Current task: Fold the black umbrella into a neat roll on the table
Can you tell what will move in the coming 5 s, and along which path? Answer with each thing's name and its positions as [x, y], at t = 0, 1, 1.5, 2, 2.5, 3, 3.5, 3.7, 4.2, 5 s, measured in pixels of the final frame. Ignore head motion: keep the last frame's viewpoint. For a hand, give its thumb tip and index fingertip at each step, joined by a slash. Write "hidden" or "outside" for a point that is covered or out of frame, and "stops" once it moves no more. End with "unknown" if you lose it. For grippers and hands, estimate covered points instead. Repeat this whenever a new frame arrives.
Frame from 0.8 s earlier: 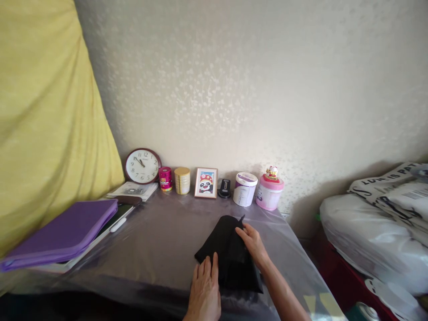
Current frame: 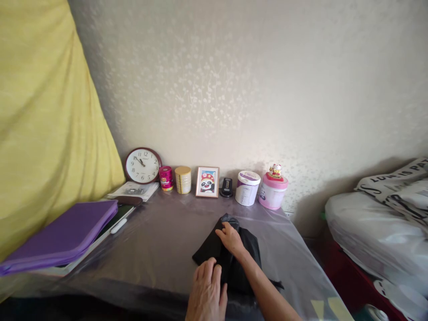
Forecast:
left hand: [220, 284]/[220, 266] [213, 289]/[222, 257] [212, 288]/[218, 256] [211, 295]/[218, 256] [212, 294]/[217, 256] [215, 291]/[217, 255] [213, 292]/[216, 255] [215, 290]/[215, 255] [213, 286]/[212, 260] [211, 292]/[218, 255]
right hand: [218, 230]/[219, 225] [223, 240]/[216, 237] [225, 216]/[223, 220] unknown

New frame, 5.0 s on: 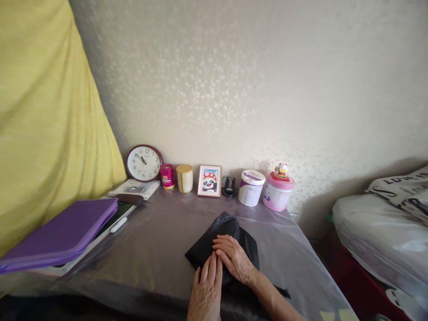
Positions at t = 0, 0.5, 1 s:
left hand: [213, 298]/[220, 258] [209, 294]/[216, 256] [203, 291]/[213, 253]
right hand: [219, 251]/[211, 247] [225, 216]/[220, 218] [230, 228]/[225, 224]

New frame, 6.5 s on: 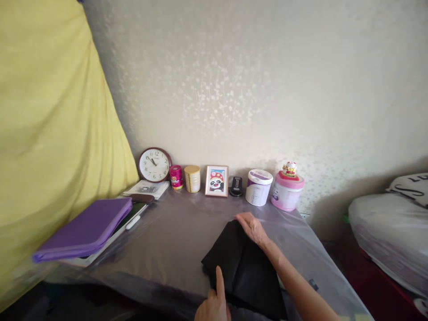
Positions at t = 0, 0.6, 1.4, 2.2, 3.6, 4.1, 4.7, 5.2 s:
black folding umbrella: [241, 266] [240, 257] [237, 259] [238, 258] [239, 258] [240, 257] [238, 256] [236, 258]
left hand: [217, 307]/[218, 268] [221, 293]/[216, 263] [221, 294]/[217, 264] [218, 301]/[234, 261] [216, 295]/[229, 260] [217, 294]/[226, 259] [218, 294]/[224, 259] [218, 297]/[222, 260]
right hand: [236, 219]/[232, 221] [272, 243]/[268, 246] [233, 224]/[232, 224] [221, 232]/[219, 228] [244, 223]/[240, 222] [268, 251]/[265, 255] [261, 241]/[263, 251] [238, 221]/[240, 229]

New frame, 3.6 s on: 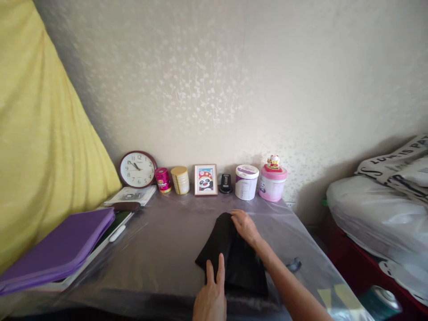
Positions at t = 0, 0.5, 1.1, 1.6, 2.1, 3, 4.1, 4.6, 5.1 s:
left hand: [211, 295]/[222, 257] [212, 293]/[219, 257] [212, 293]/[216, 257] [213, 296]/[215, 258] [215, 288]/[209, 263] [209, 288]/[218, 255] [208, 292]/[205, 250] unknown
right hand: [234, 219]/[230, 218] [258, 243]/[256, 246] [251, 234]/[253, 243] [228, 218]/[230, 225] [216, 223]/[216, 224] [214, 249]/[206, 250] [257, 227]/[253, 227] unknown

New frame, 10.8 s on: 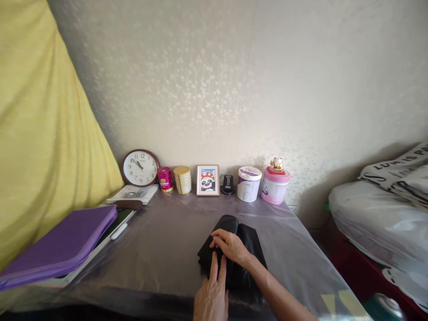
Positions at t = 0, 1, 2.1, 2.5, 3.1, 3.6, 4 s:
left hand: [218, 291]/[224, 256] [215, 288]/[213, 256] [216, 286]/[214, 257] [214, 286]/[214, 258] [219, 289]/[222, 259] [210, 289]/[222, 258] [208, 290]/[221, 255]
right hand: [215, 238]/[210, 238] [224, 215]/[222, 220] [246, 233]/[244, 232] [222, 225]/[223, 219] [215, 232]/[212, 230] [222, 251]/[214, 247] [224, 220]/[219, 218]

